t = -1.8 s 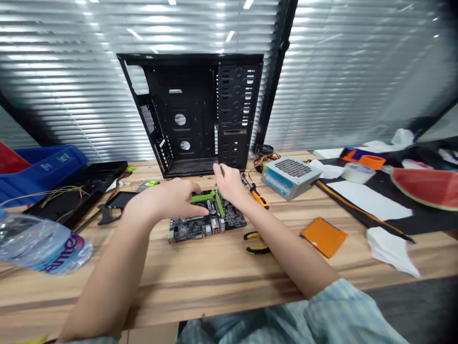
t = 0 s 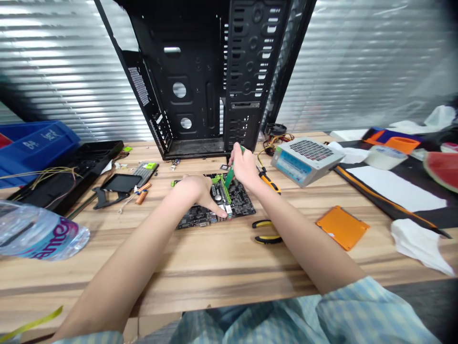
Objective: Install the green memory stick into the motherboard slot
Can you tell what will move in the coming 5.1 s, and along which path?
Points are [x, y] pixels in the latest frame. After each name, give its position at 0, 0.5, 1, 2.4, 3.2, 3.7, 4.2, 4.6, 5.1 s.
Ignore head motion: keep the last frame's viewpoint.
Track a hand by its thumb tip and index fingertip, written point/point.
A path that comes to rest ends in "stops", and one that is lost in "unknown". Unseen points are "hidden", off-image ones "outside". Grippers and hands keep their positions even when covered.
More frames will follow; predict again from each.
green memory stick: [233, 170] [232, 172] [237, 171] [230, 160] [227, 159] [226, 160] [225, 160] [230, 158] [226, 161]
left hand: [227, 220]/[215, 188] [226, 220]/[216, 189] [227, 220]/[215, 189] [227, 221]/[209, 192] stops
right hand: [234, 139]/[230, 159] [233, 141]/[230, 161] [227, 137]/[234, 148] [222, 151]/[221, 162] [220, 153]/[219, 162] [220, 153]/[218, 162] [219, 154]/[216, 162] [223, 152]/[220, 161] [220, 156]/[216, 164]

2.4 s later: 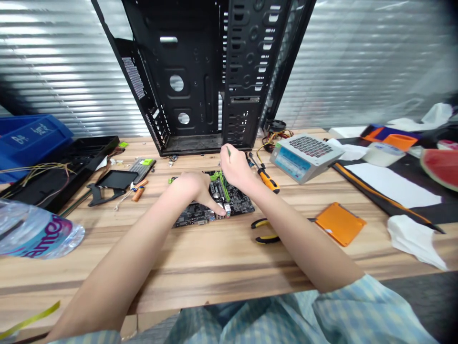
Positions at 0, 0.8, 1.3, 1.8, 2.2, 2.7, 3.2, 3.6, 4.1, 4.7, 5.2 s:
green memory stick: [229, 156] [226, 155] [225, 156] [224, 156] [228, 154] [224, 157] [227, 153] [233, 152] [214, 158] [201, 143] [182, 149]
left hand: [225, 218]/[207, 189] [225, 217]/[208, 190] [224, 216]/[209, 189] [225, 218]/[206, 191] [225, 216]/[208, 190] [226, 216]/[207, 191] [225, 217]/[207, 190] [222, 212]/[207, 189] [214, 173]/[214, 155] [200, 147]/[197, 145] [180, 147]/[174, 150]
right hand: [221, 147]/[219, 158] [219, 149]/[217, 159] [219, 149]/[216, 158] [218, 150]/[215, 158] [221, 147]/[218, 157] [218, 152]/[214, 160] [220, 137]/[220, 153] [233, 113]/[229, 136] [214, 138]/[213, 148] [200, 159]/[209, 152] [204, 165]/[207, 165]

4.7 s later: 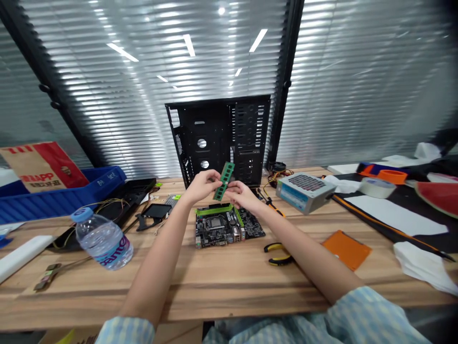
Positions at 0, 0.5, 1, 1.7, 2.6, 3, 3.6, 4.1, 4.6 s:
green memory stick: [224, 182] [210, 186] [213, 202] [214, 206] stops
left hand: [224, 184]/[222, 183] [210, 185]/[204, 186] [199, 205]/[198, 207] [198, 209]/[199, 214] [196, 208]/[199, 210] stops
right hand: [223, 193]/[228, 188] [225, 197]/[226, 197] [230, 200]/[228, 200] [231, 203]/[229, 202] stops

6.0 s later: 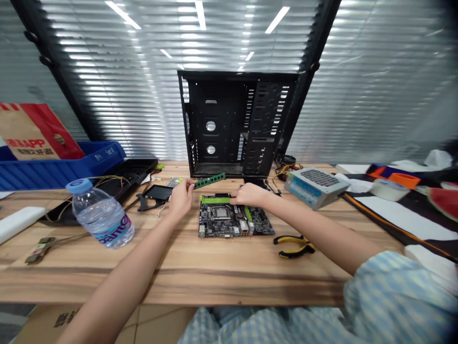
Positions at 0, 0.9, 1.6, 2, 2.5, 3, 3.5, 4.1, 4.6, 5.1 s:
green memory stick: [210, 180] [209, 179] [217, 189] stops
right hand: [236, 200]/[234, 204] [232, 202]/[228, 202] [265, 180]/[266, 175] [264, 183]/[265, 179] unknown

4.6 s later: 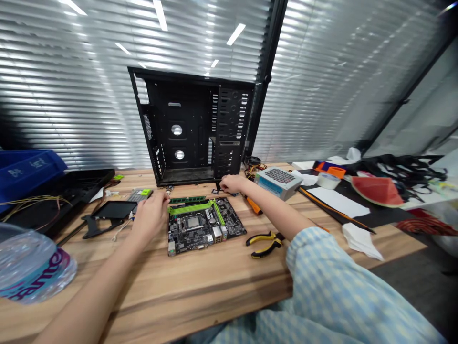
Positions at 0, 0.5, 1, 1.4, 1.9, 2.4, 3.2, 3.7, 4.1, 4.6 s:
right hand: [227, 189]/[225, 191] [241, 180]/[239, 180] [241, 180]/[239, 180] [227, 171]/[224, 171] [214, 194]/[212, 195] [211, 198]/[209, 199] [209, 197]/[208, 198] stops

